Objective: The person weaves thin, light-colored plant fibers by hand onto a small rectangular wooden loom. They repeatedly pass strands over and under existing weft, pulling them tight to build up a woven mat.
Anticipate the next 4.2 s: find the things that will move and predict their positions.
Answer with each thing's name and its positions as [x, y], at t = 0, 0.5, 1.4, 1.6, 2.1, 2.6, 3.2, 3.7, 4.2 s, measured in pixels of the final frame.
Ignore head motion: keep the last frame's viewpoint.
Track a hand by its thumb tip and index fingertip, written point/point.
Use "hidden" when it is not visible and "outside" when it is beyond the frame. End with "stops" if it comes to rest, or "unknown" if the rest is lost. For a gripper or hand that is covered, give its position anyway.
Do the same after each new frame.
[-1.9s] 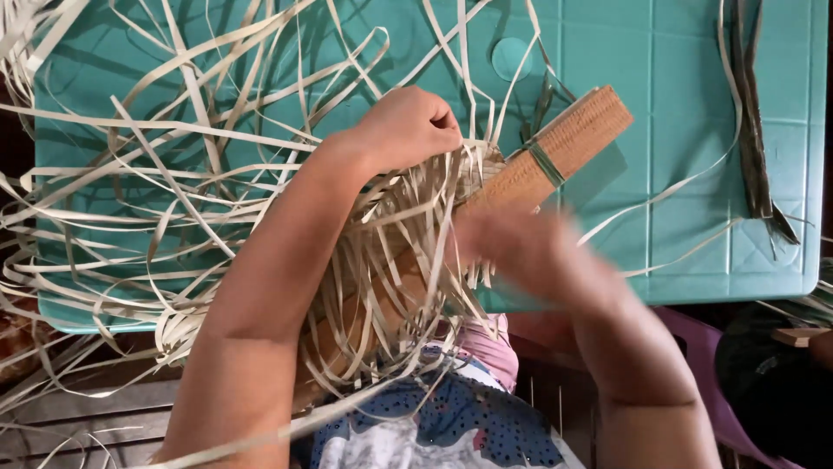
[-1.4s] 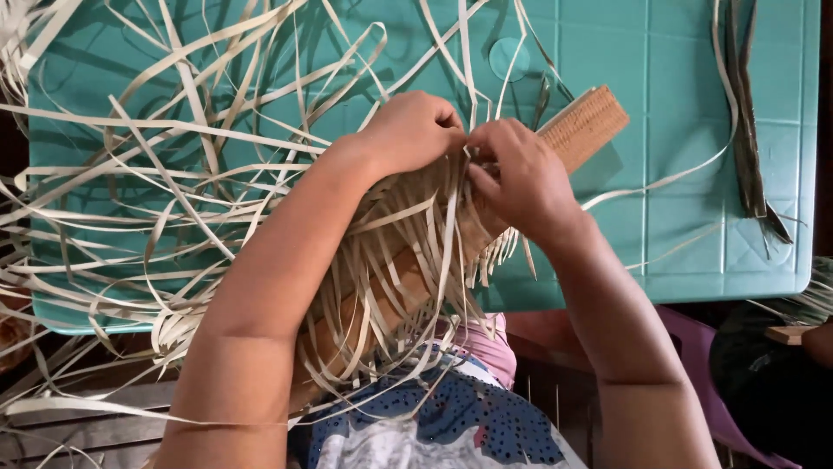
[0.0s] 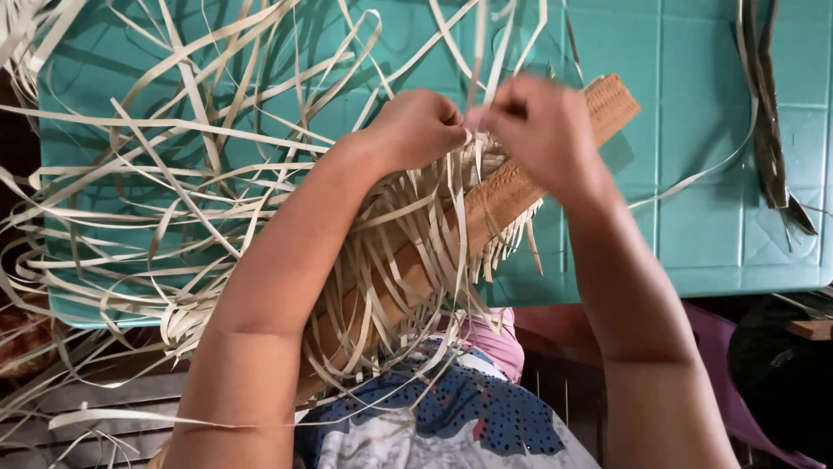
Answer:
left hand: [460, 131]/[438, 147] [468, 139]/[456, 150] [474, 125]/[446, 144] [473, 129]/[455, 148] [469, 132]/[466, 139] [477, 132]/[482, 140] [471, 131]/[463, 147] [477, 113]/[442, 133] [486, 137]/[444, 130]
right hand: [476, 123]/[484, 132] [434, 249]/[434, 246] [483, 144]/[483, 146] [490, 114]/[479, 113] [500, 90]/[517, 120] [487, 109]/[490, 118] [488, 173]/[482, 167] [501, 303]/[432, 277] [534, 26]/[537, 53]

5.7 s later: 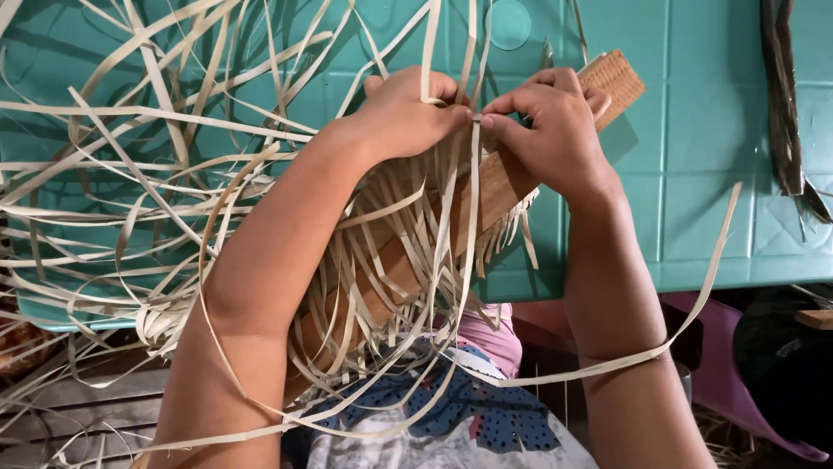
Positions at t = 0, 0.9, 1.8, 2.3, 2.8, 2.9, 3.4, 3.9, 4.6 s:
thin pale plant fiber strip: [472, 221] [474, 222] [469, 214] [400, 201] [461, 203] [456, 202] [469, 208] [446, 212] [438, 207]
right hand: [487, 119]/[486, 119] [492, 114]/[489, 124] [480, 131]/[484, 127] [466, 125]/[484, 131] [450, 135]/[454, 133] [451, 134]/[455, 134] [465, 129]/[475, 134] [453, 128]/[434, 124] [470, 132]/[455, 129]

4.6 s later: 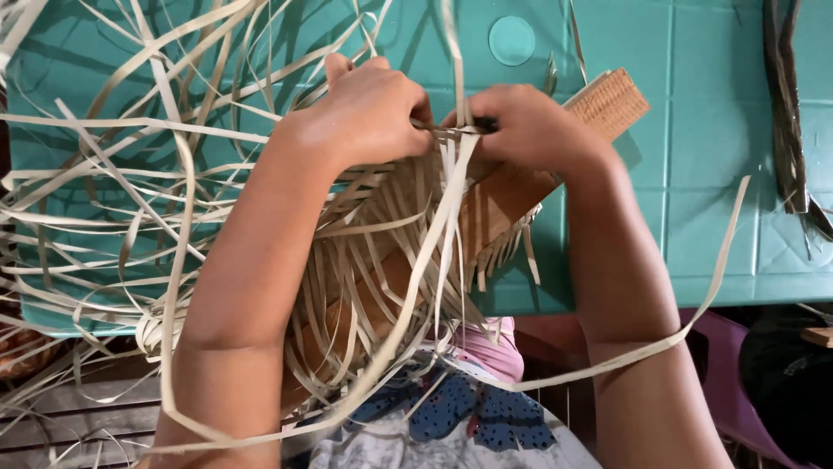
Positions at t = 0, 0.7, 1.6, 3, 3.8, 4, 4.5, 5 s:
thin pale plant fiber strip: [440, 221] [464, 222] [478, 229] [454, 228] [457, 230] [460, 231] [451, 232] [459, 234]
left hand: [426, 140]/[418, 146] [443, 125]/[436, 140] [479, 144]/[445, 126] [472, 121]/[462, 125] [470, 117]/[456, 128] [473, 117]/[465, 126] [435, 136]/[452, 153] [475, 122]/[464, 132]
right hand: [472, 149]/[457, 145] [493, 143]/[484, 142] [492, 128]/[493, 141] [501, 134]/[497, 134] [503, 134]/[503, 139] [504, 135]/[512, 141] [499, 128]/[493, 137] [496, 125]/[504, 141]

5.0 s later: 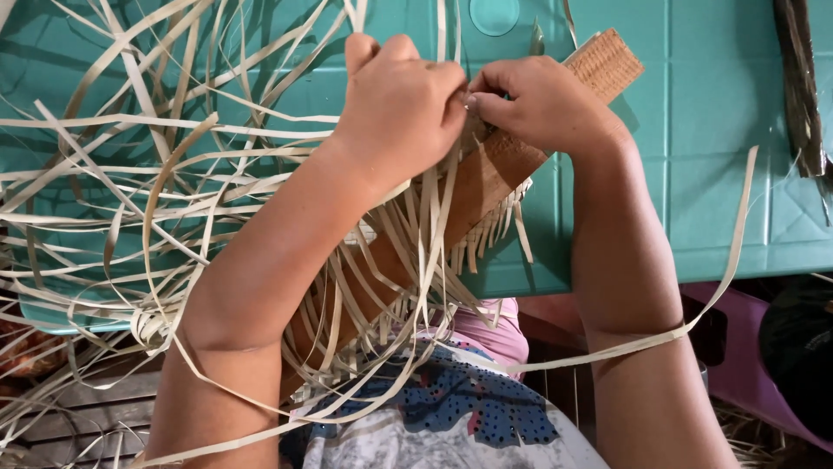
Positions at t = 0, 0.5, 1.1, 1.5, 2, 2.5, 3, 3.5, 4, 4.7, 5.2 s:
woven fiber mat on wooden loom: [410, 221] [410, 224] [409, 223] [408, 228] [411, 225] [412, 223] [411, 224] [406, 226] [405, 226] [402, 229] [398, 237]
thin pale plant fiber strip: [442, 215] [433, 216] [437, 217] [431, 222] [442, 218] [443, 217] [455, 214] [448, 210] [459, 209] [469, 211] [520, 183]
left hand: [452, 96]/[441, 108] [449, 101]/[424, 127] [447, 88]/[432, 108] [448, 99]/[421, 112] [458, 107]/[457, 117] [463, 105]/[454, 106] [427, 94]/[437, 109] [400, 96]/[405, 96] [462, 100]/[425, 118] stops
right hand: [475, 98]/[485, 116] [469, 100]/[476, 112] [476, 100]/[481, 111] [476, 102]/[477, 110] [481, 100]/[481, 110] [482, 104]/[478, 104] [477, 103]/[485, 119] [480, 103]/[476, 114] [472, 101]/[474, 112] [468, 128]/[475, 106] [460, 106]/[459, 101]

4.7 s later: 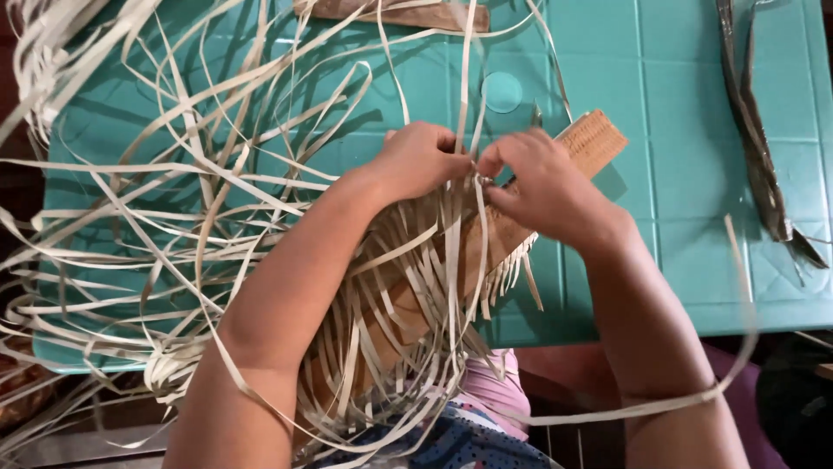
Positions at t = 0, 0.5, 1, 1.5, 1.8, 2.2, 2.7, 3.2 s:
thin pale plant fiber strip: [483, 261] [531, 237] [535, 236] [509, 246] [521, 237] [532, 221] [535, 91] [485, 99]
left hand: [479, 163]/[442, 176] [482, 164]/[446, 175] [473, 166]/[444, 177] [476, 163]/[450, 175] [478, 165]/[453, 175] [475, 169]/[449, 178] [463, 165]/[441, 174] [456, 167]/[439, 178]
right hand: [482, 188]/[489, 169] [477, 169]/[477, 165] [480, 172]/[480, 172] [471, 182]/[476, 175] [477, 165]/[479, 165] [471, 156]/[473, 149] [531, 108]/[532, 105] [484, 145]/[486, 137]

